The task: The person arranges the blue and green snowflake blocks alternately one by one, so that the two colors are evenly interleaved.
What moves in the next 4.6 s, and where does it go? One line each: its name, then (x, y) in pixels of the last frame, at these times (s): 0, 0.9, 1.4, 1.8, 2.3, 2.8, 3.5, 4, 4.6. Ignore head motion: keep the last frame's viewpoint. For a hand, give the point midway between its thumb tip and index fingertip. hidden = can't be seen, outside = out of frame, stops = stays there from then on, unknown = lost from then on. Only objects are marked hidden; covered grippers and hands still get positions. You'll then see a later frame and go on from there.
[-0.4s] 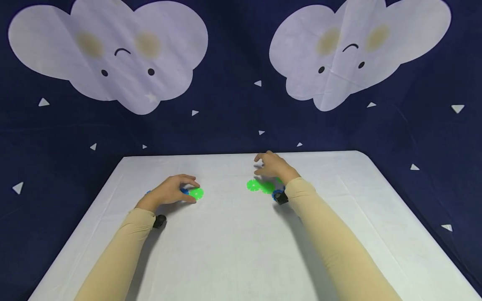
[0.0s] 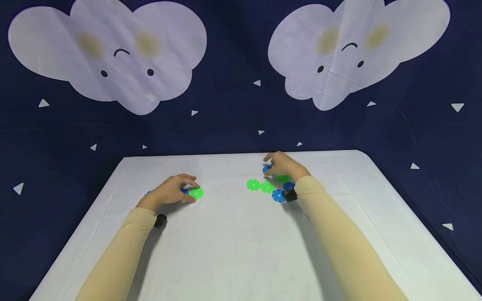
blue snowflake block: (268, 170) (269, 170) (268, 170) (268, 171) (268, 171) (268, 171) (263, 171) (249, 169) (235, 179)
right hand: (265, 168) (273, 172) (270, 172) (269, 173) (268, 172) (267, 174) (263, 173) (248, 173) (234, 182)

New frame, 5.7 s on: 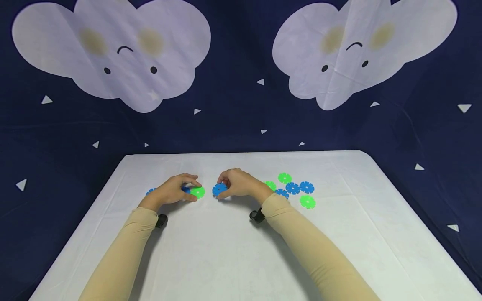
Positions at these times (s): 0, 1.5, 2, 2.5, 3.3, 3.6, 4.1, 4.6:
right hand: (219, 193) (212, 194) (211, 194) (212, 193) (239, 183) (249, 183) (254, 185) (255, 185)

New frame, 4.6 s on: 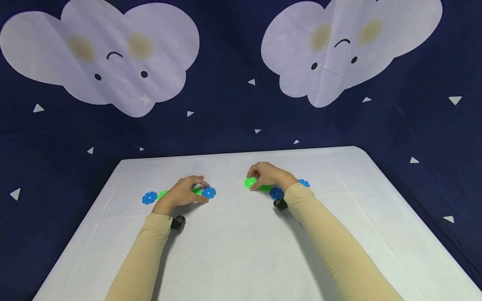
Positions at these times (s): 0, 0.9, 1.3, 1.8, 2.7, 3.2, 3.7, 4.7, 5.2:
green snowflake block: (250, 182) (250, 181) (250, 182) (251, 183) (251, 183) (250, 181) (244, 181) (227, 188) (223, 191)
right hand: (250, 185) (250, 185) (249, 185) (250, 186) (250, 186) (248, 185) (241, 184) (225, 190) (222, 192)

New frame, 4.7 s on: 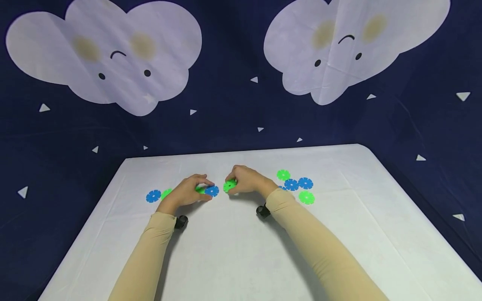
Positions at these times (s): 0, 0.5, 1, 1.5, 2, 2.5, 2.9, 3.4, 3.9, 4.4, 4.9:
right hand: (228, 188) (225, 190) (224, 191) (224, 191) (223, 192) (233, 186) (254, 184) (274, 191) (279, 195) stops

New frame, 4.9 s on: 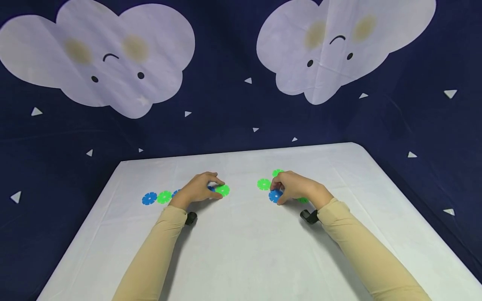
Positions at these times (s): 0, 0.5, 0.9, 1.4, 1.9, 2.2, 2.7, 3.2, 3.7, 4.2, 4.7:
blue snowflake block: (276, 196) (276, 195) (276, 197) (271, 194) (262, 187) (256, 185) (247, 185) (240, 188) (238, 189) stops
right hand: (275, 199) (275, 199) (275, 201) (270, 197) (261, 190) (255, 188) (245, 187) (239, 190) (237, 192) stops

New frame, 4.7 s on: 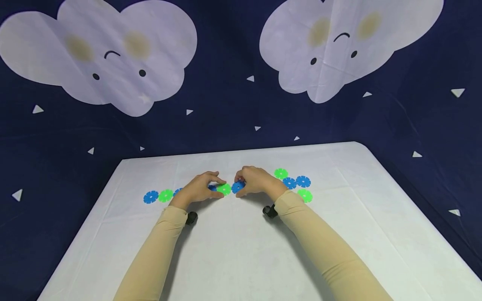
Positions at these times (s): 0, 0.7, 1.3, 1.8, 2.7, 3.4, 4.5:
right hand: (237, 190) (237, 191) (251, 188) (261, 187) (268, 187) stops

